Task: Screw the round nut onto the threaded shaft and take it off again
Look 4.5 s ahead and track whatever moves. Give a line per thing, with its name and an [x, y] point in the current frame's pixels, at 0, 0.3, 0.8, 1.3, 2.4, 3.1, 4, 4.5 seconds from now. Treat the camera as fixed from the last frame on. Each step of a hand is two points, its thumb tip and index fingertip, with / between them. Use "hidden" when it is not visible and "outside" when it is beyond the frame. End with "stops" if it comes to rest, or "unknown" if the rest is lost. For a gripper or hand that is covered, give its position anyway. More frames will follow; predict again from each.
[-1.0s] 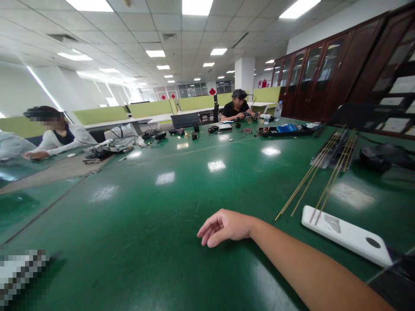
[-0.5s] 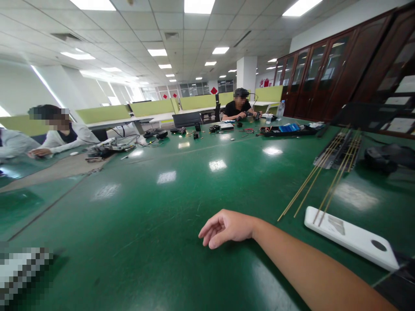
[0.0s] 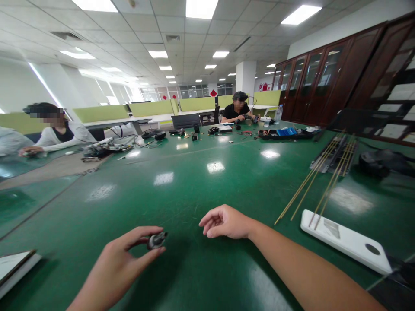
threaded shaft with gray cylindrical end: [156, 240] [195, 228] [195, 232] [196, 234] [194, 233] stops
small round nut: hidden [210, 221] [202, 230] [201, 232] [199, 231] [200, 231] [202, 229] [203, 228]
left hand: [161, 249]/[159, 230] [197, 233]/[197, 219] [195, 237]/[198, 228] [195, 239]/[196, 229] [195, 238]/[195, 228] [194, 237]/[195, 228] [193, 236]/[193, 227] [192, 235]/[193, 226]
right hand: [208, 239]/[200, 227] [216, 227]/[201, 214] [206, 236]/[203, 228] [203, 238]/[201, 232] [203, 235]/[202, 232] [203, 235]/[203, 232] [204, 234]/[204, 231] [205, 233]/[205, 229]

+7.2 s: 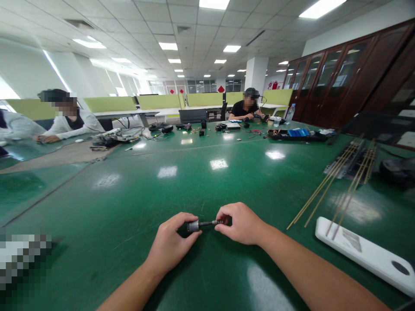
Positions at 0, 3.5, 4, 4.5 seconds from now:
threaded shaft with gray cylindrical end: [197, 225] hidden hidden [188, 221]
right hand: [218, 228]/[218, 225] [219, 257]/[206, 240] [220, 261]/[206, 242] [217, 235]/[210, 224]

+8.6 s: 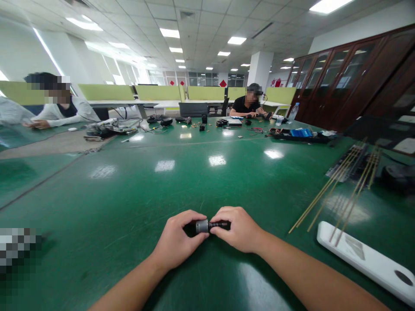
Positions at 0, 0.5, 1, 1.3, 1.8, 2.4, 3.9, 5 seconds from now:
small round nut: [211, 225] [212, 224] [213, 224] [213, 223] [214, 223] [216, 222] [219, 219] [221, 218]
right hand: [213, 230]/[211, 226] [215, 229]/[212, 226] [216, 228]/[213, 224] [216, 230]/[214, 224] [217, 228]/[215, 224] [218, 226]/[216, 223] [222, 223]/[220, 221] [224, 222]/[222, 219]

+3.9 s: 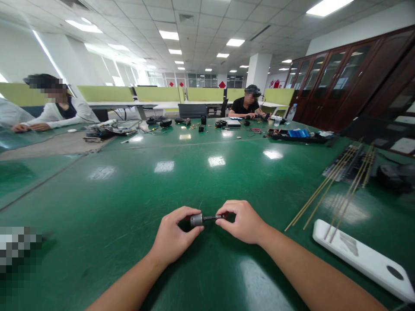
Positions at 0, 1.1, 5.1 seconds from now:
right hand: [219, 221]/[218, 219] [221, 220]/[220, 217] [222, 251]/[211, 239]

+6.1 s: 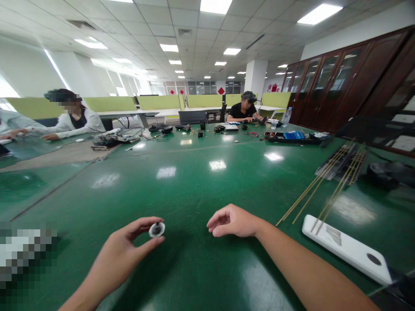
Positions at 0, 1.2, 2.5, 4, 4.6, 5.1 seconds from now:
threaded shaft with gray cylindrical end: [157, 229] [204, 221] [203, 221] [201, 219] stops
left hand: [160, 237]/[160, 220] [205, 227]/[206, 216] [204, 226]/[206, 215] [203, 224]/[205, 213] stops
right hand: [216, 236]/[208, 227] [211, 226]/[208, 220] [213, 226]/[210, 221] [214, 222]/[213, 220] [215, 220]/[214, 219] [216, 219]/[215, 218]

